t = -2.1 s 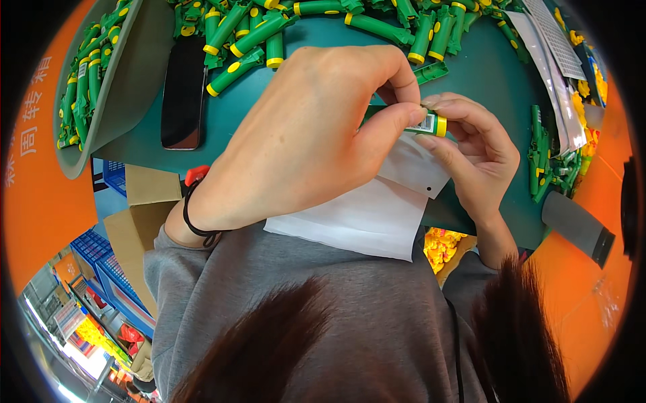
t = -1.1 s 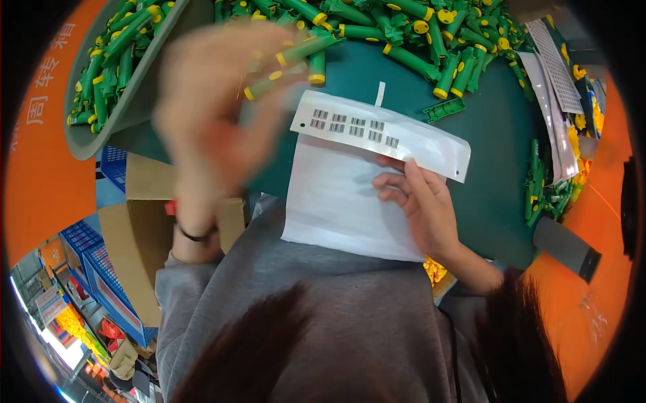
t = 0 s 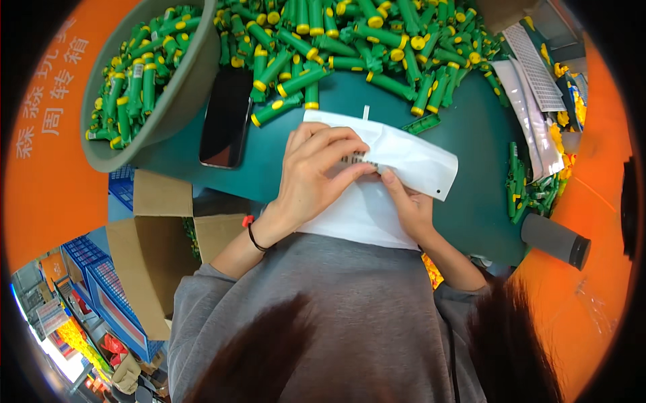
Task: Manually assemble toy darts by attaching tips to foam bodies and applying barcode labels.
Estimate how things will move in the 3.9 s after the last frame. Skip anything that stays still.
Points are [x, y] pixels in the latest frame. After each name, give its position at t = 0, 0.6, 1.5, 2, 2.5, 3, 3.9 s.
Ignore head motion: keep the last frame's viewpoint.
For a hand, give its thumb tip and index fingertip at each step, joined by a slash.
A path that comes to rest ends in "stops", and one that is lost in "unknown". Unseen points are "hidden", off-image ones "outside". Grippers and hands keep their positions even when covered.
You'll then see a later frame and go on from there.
barcode label backing sheet: [386, 151] [365, 137] [372, 152] stops
green toy dart with yellow tip: hidden hidden hidden [481, 70] [391, 138] [383, 145] [386, 148]
small barcode sticker: [371, 166] [355, 154] [344, 133] [355, 132] [365, 136] [405, 149] [404, 150]
left hand: [360, 168]/[366, 149] [345, 155]/[348, 144] [340, 134]/[335, 130] [350, 138]/[346, 133] [349, 136]/[343, 127] [392, 147]/[387, 140] [393, 148]/[385, 140]
right hand: [384, 173]/[378, 160] [372, 152]/[359, 160] [485, 84]/[488, 68] [487, 87]/[489, 82] [405, 156]/[415, 134] [400, 164]/[413, 136] [400, 165]/[411, 136]

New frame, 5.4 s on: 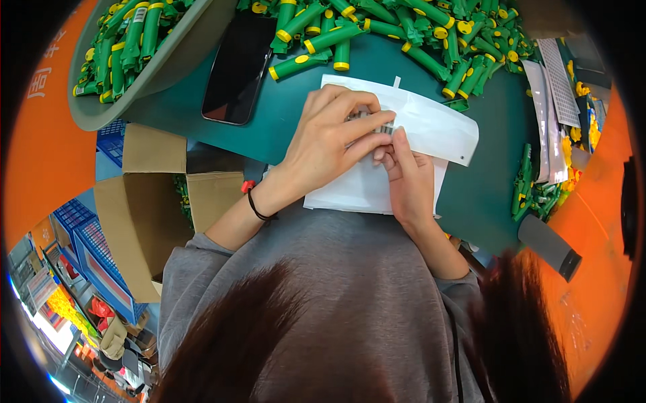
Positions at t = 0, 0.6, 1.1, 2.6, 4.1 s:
green toy dart with yellow tip: [471, 79] [471, 79] [470, 77] [427, 129] [428, 134]
small barcode sticker: [387, 128] [399, 137] [387, 114] [446, 136] hidden
left hand: [375, 138]/[392, 115] [381, 134]/[390, 126] [377, 117]/[378, 109] [432, 133]/[431, 125] [419, 149]/[434, 121]
right hand: [401, 136]/[381, 135] [406, 142]/[388, 134] [470, 85]/[479, 90] [429, 147]/[445, 117] [442, 138]/[443, 119]

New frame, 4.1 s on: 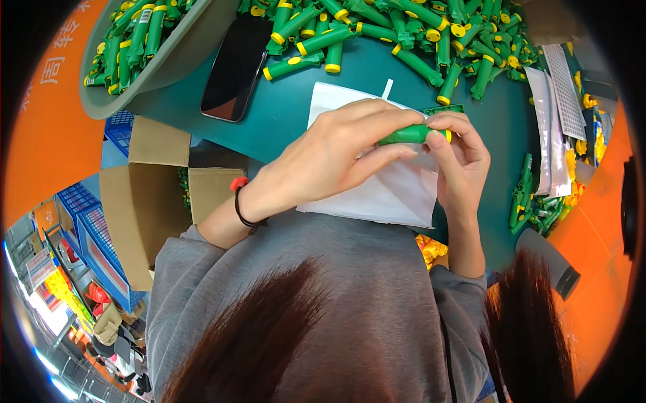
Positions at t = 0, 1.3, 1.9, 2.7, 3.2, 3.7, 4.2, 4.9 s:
barcode label backing sheet: [348, 101] [403, 133] [407, 128] [410, 123] [419, 156] stops
green toy dart with yellow tip: [482, 77] [482, 77] [482, 77] [482, 77] [481, 80] [430, 125] [425, 137] [427, 141]
small barcode sticker: hidden [384, 145] [389, 138] [387, 134] [384, 129] [442, 133] [441, 146] [439, 146]
left hand: [403, 150]/[420, 122] [366, 151]/[378, 129] [370, 142]/[380, 130] [372, 132]/[376, 122] [373, 127]/[371, 119] [416, 121]/[417, 110] [421, 136]/[422, 127] [419, 135]/[421, 124]
right hand: [429, 141]/[432, 121] [407, 144]/[394, 128] [404, 143]/[391, 131] [410, 139]/[390, 128] [481, 68]/[492, 65] [446, 140]/[451, 110] [429, 161]/[451, 129] [428, 159]/[446, 131]

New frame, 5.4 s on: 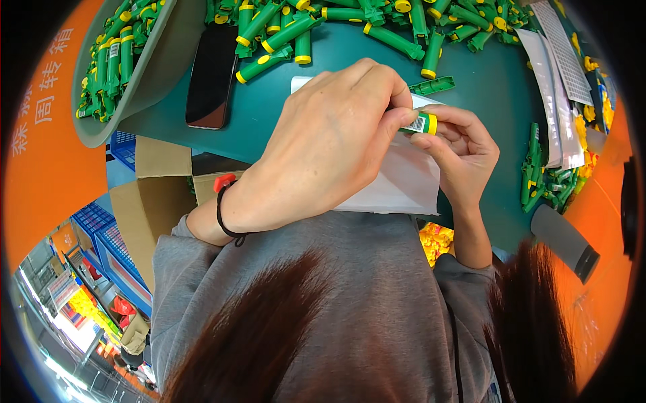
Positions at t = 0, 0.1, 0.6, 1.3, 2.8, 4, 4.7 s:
barcode label backing sheet: [399, 139] [399, 139] [399, 139] [399, 139] [372, 98] [393, 113] [392, 108]
small barcode sticker: hidden hidden hidden hidden [364, 111] [368, 126] [366, 124]
left hand: [391, 114]/[392, 102] [391, 116]/[391, 103] [392, 117]/[391, 104] [389, 122]/[389, 113] [317, 118]/[321, 86] [352, 127]/[359, 112] [353, 122]/[352, 112]
right hand: [411, 140]/[426, 107] [411, 141]/[426, 107] [413, 141]/[427, 107] [408, 150]/[423, 112] [377, 114]/[353, 107] [386, 126]/[368, 122] [387, 141]/[364, 154]

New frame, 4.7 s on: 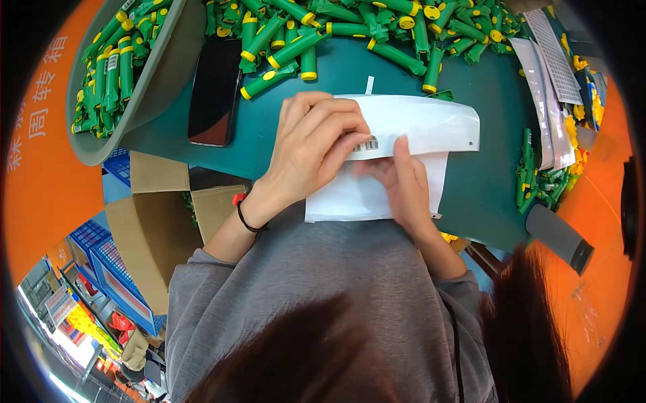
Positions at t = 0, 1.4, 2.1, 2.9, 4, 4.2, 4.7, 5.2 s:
barcode label backing sheet: [399, 123] [384, 159] stops
green toy dart with yellow tip: [433, 70] [433, 70] [389, 120] [390, 118] [387, 121] [384, 122] [411, 173] [76, 62]
small barcode sticker: [370, 138] [371, 60] [386, 121] [390, 118] [399, 125] hidden hidden hidden
left hand: [359, 136]/[359, 127] [373, 68]/[371, 61] [371, 120]/[369, 110] [378, 117]/[375, 109] [388, 123]/[382, 111] [402, 129]/[392, 130] [416, 184]/[413, 177] [75, 66]/[82, 49]
right hand: [392, 154]/[369, 167] [350, 198]/[359, 155] [394, 137]/[391, 106] [403, 136]/[403, 100] [401, 139]/[406, 100] [399, 147]/[407, 104] [490, 97]/[412, 46] [381, 226]/[360, 215]

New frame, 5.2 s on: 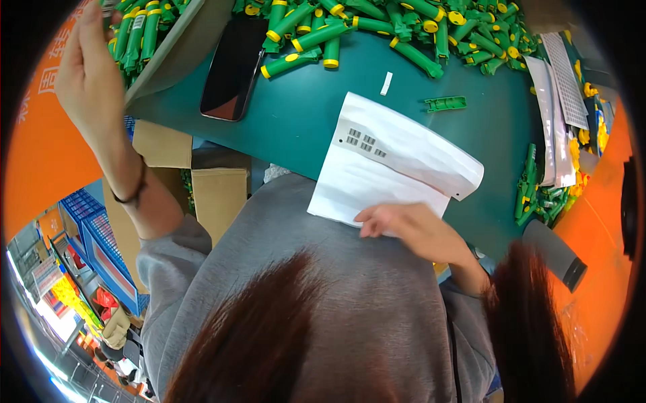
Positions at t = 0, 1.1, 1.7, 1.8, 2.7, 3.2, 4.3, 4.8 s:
barcode label backing sheet: [409, 146] [419, 127] [422, 120] [423, 118] [409, 127] stops
green toy dart with yellow tip: [416, 56] [416, 56] [416, 56] [416, 56] [414, 50] [426, 100] [410, 115] [414, 118]
small barcode sticker: [381, 153] [390, 127] [391, 127] [392, 130] [392, 122] [376, 92] [425, 122] [421, 117]
left hand: [107, 11]/outside [369, 131]/[381, 118] [374, 125]/[383, 116] [377, 126]/[383, 117] [386, 119]/[382, 112] [366, 96]/[366, 89] [412, 117]/[405, 109] [432, 117]/[407, 124]
right hand: [386, 217]/[365, 206] [407, 132]/[397, 118] [409, 128]/[394, 117] [409, 128]/[392, 118] [415, 60]/[424, 49] [442, 110]/[435, 92] [421, 135]/[428, 105] [418, 136]/[426, 103]

